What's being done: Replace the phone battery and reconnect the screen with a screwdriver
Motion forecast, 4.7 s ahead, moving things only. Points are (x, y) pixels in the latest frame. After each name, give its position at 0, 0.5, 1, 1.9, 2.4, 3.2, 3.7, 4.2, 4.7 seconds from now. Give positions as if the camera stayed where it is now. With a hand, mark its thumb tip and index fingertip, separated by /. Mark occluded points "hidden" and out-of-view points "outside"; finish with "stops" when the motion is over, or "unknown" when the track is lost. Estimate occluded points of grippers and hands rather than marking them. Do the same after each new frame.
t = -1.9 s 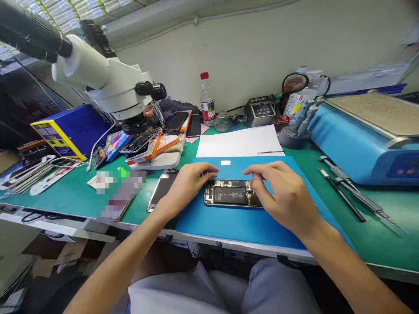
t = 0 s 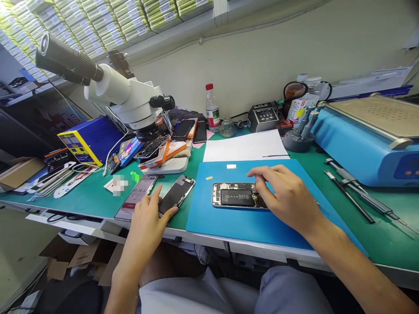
black phone screen assembly: (175, 195) (187, 163) (237, 162) (233, 171) (233, 173) (233, 174) (232, 175) stops
left hand: (172, 204)/(162, 186) (179, 173)/(173, 165) (232, 166)/(227, 160) (225, 174)/(224, 169) (224, 176)/(225, 169) (223, 176)/(225, 171) (223, 177)/(225, 171) stops
right hand: (257, 178)/(249, 178) (256, 178)/(248, 177) (262, 174)/(254, 171) (242, 188)/(234, 185) (241, 187)/(233, 186) (238, 188)/(231, 187) stops

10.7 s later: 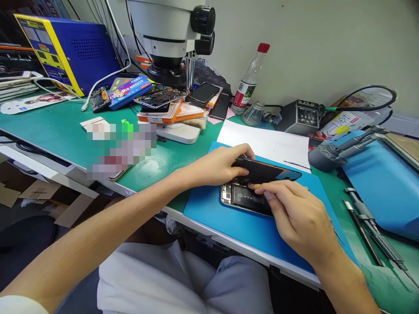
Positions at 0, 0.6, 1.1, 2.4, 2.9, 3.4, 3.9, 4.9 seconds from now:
right hand: (267, 194)/(257, 190) (265, 195)/(253, 187) (263, 197)/(251, 187) (263, 195)/(251, 189) (277, 190)/(266, 186) (264, 193)/(254, 187) (261, 193)/(252, 187) (295, 195)/(280, 189)

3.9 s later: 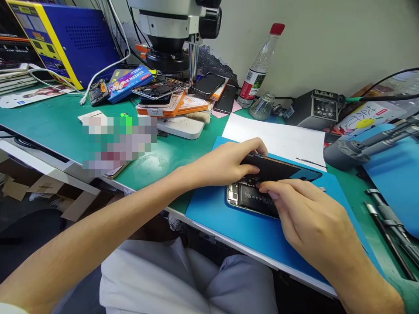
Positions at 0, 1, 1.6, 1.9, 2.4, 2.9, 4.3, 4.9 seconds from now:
left hand: (256, 168)/(264, 162) (260, 172)/(265, 161) (260, 173)/(266, 163) (257, 171)/(263, 161) (255, 170)/(264, 161) (255, 170)/(263, 161) (255, 170)/(263, 161) (268, 171)/(265, 163)
right hand: (274, 194)/(263, 188) (317, 199)/(299, 191) (333, 200)/(316, 200) (317, 197)/(302, 196) (309, 196)/(295, 193) (302, 194)/(289, 188) (302, 195)/(289, 190) (339, 194)/(321, 188)

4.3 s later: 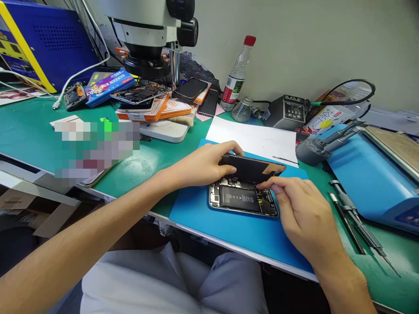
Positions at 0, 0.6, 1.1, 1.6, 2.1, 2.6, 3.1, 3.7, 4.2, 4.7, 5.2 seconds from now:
black phone screen assembly: (252, 169) (254, 172) (258, 190) (253, 198) (253, 199) (262, 185) (259, 171) (254, 170) stops
small silver metal connector plate: (244, 156) (244, 156) (244, 156) (244, 156) (261, 155) (282, 155) (308, 187) (271, 194) (265, 193) stops
left hand: (234, 169)/(241, 160) (244, 169)/(242, 162) (247, 197)/(248, 188) (241, 214)/(250, 198) (241, 214)/(251, 197) (251, 185)/(250, 179) (247, 160)/(257, 158) (249, 175)/(251, 173) (245, 177)/(252, 183) (243, 184)/(268, 195) (248, 188)/(270, 195)
right hand: (275, 189)/(264, 185) (301, 186)/(288, 181) (339, 181)/(329, 171) (260, 154)/(251, 154) (243, 156)/(240, 158) (275, 145)/(270, 145) (314, 178)/(302, 179) (274, 185)/(268, 188) (269, 187)/(266, 188) (269, 188)/(263, 188) (281, 194)/(268, 195)

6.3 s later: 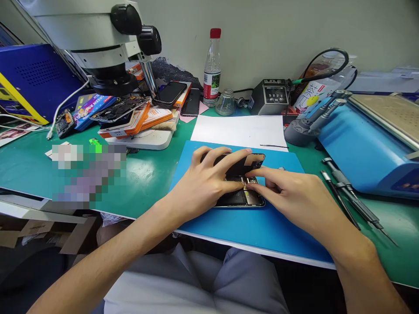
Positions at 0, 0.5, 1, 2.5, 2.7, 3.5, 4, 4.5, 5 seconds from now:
left hand: (234, 183)/(251, 183) (233, 181)/(252, 181) (238, 185)/(251, 183) (238, 182)/(253, 179) (236, 183)/(254, 178) (240, 191)/(255, 183) (233, 183)/(252, 180) (234, 182)/(248, 178) (235, 187)/(245, 182)
right hand: (254, 182)/(247, 176) (250, 184)/(247, 182) (254, 182)/(251, 182) (259, 188)/(250, 187) (259, 191)/(253, 191) (265, 190)/(254, 186) (258, 190)/(252, 191) (258, 192)/(251, 194) (296, 181)/(299, 181)

